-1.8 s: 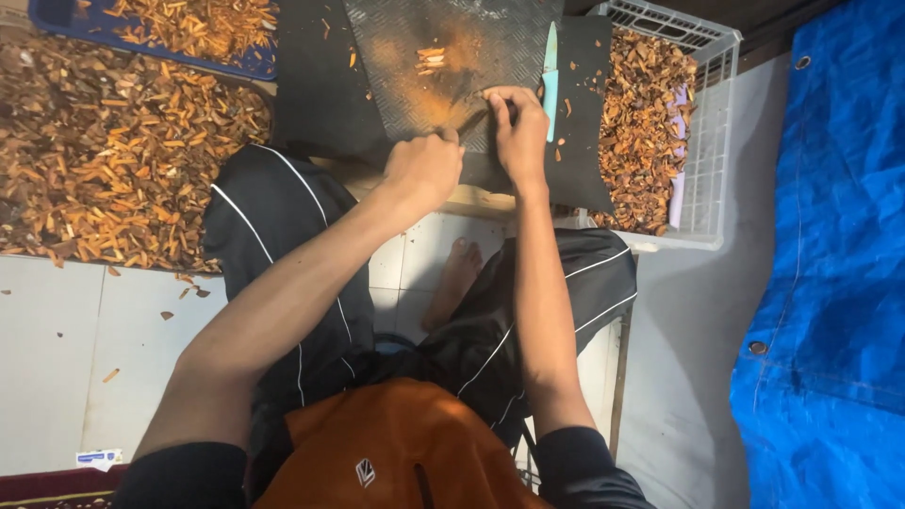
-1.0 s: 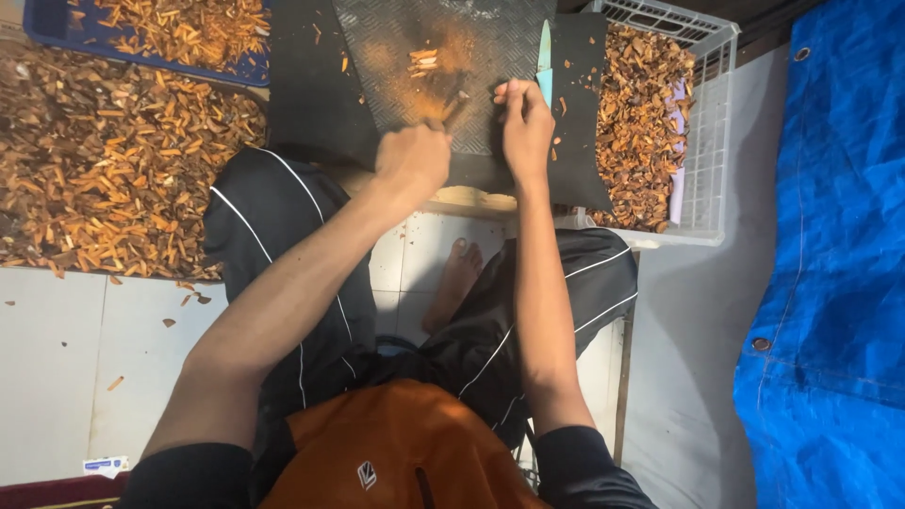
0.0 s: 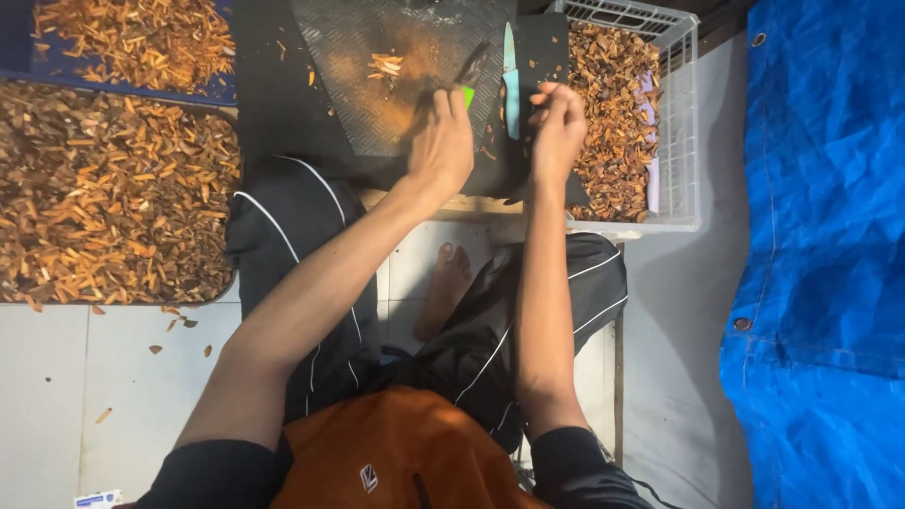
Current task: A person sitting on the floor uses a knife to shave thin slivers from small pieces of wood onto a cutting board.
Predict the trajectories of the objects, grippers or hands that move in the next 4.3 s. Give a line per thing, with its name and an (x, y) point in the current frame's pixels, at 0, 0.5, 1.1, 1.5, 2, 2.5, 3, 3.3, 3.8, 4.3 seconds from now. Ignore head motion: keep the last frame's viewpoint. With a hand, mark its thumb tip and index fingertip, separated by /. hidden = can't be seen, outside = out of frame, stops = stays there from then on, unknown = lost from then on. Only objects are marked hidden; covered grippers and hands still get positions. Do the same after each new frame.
left hand: (450, 129)/(462, 98) (435, 93)/(432, 43) (392, 93)/(394, 83) (369, 71)/(374, 56) outside unknown
right hand: (562, 92)/(543, 89) (474, 89)/(466, 81) (420, 85)/(415, 80) (400, 94)/(394, 62) (386, 84)/(376, 73) (245, 6)/outside (265, 26)/(247, 19) (345, 76)/(339, 65) (348, 68)/(344, 77) (202, 37)/outside

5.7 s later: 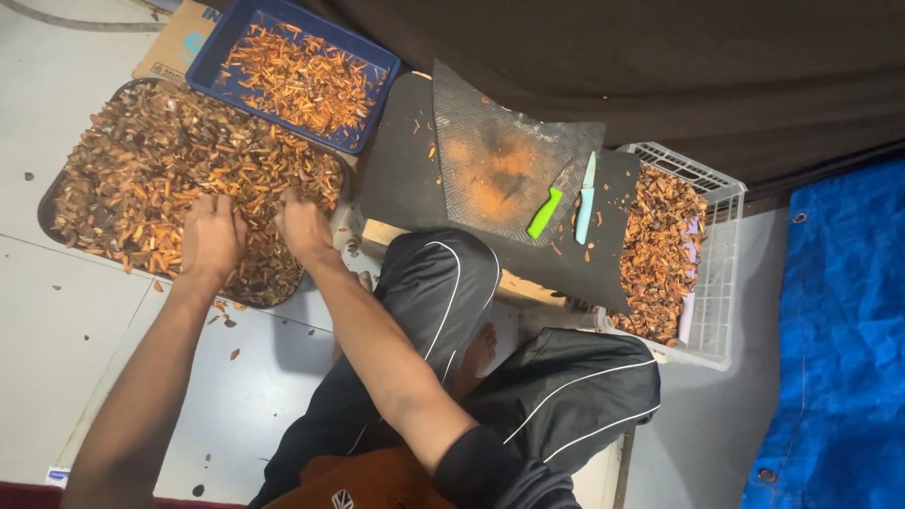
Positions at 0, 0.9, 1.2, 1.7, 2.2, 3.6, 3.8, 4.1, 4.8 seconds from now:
green-handled knife: (556, 192) (556, 192) (556, 192) (556, 192) (556, 192) (556, 192) (556, 192) (556, 192) (576, 197)
left hand: (238, 215)/(230, 211) (251, 205)/(243, 198) (257, 251)/(230, 224) (243, 242)/(240, 226) (269, 212)/(256, 200) (268, 204)/(266, 204) (332, 144)/(329, 142) (495, 148)/(489, 151) (538, 182)/(539, 184)
right hand: (280, 212)/(285, 205) (276, 213)/(276, 207) (275, 210)/(280, 208) (273, 215)/(265, 205) (269, 228)/(261, 208) (279, 201)/(278, 204) (341, 140)/(334, 150) (496, 150)/(491, 148) (550, 219)/(570, 232)

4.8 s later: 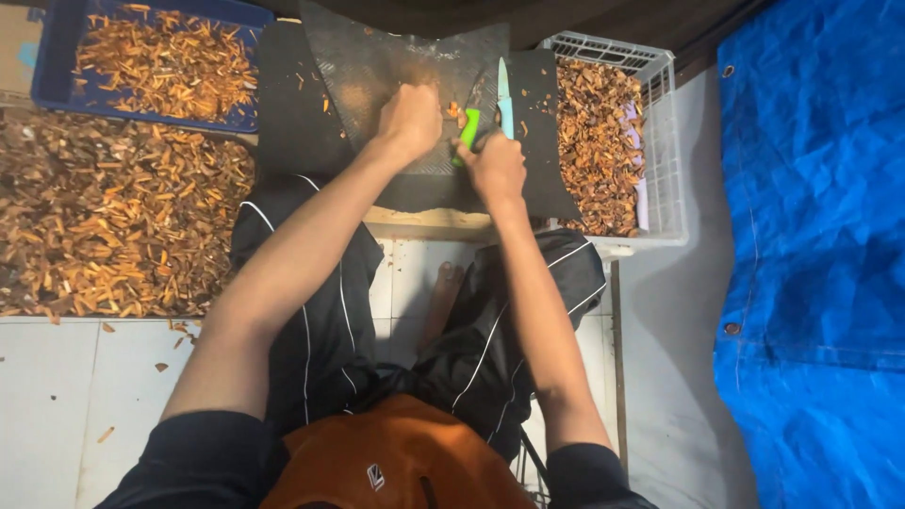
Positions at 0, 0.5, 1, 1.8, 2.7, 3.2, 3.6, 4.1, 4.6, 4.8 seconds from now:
green-handled knife: (472, 115) (471, 77) (393, 104) (392, 131) (377, 110) (388, 124) (425, 142) (393, 130) (397, 137) (397, 137)
small orange-brown wood piece: (454, 110) (449, 112) (444, 114) (407, 114) (397, 103) (451, 109) (449, 110) (411, 102) (407, 113) (407, 112)
left hand: (430, 110)/(434, 112) (480, 103)/(465, 117) (398, 99)/(377, 126) (386, 159)/(378, 132) (379, 130)/(371, 99) (373, 157)/(389, 101) (400, 167)/(424, 115) (385, 160)/(391, 105) (389, 158)/(391, 120) (390, 157)/(392, 119)
right hand: (455, 146)/(481, 155) (461, 128)/(469, 121) (449, 120)/(446, 111) (410, 114)/(419, 110) (397, 95)/(401, 99) (469, 114)/(466, 102) (459, 117)/(461, 109) (418, 102)/(421, 101) (412, 122)/(416, 116) (409, 121)/(415, 116)

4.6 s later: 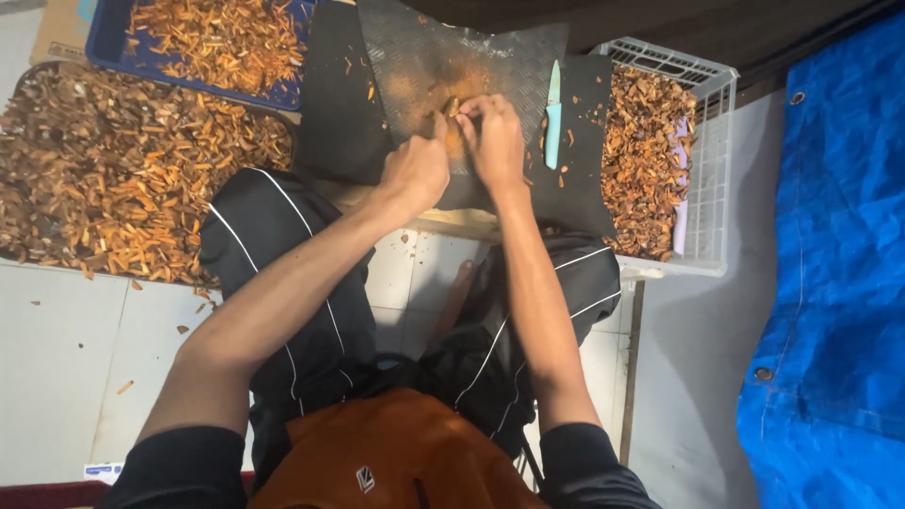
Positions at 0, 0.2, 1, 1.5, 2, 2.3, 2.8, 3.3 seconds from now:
left hand: (432, 156)/(438, 116) (433, 155)/(439, 115) (417, 156)/(440, 110) (420, 155)/(438, 111) (412, 164)/(431, 115) (421, 159)/(439, 110) (420, 158)/(441, 112) (428, 152)/(443, 108)

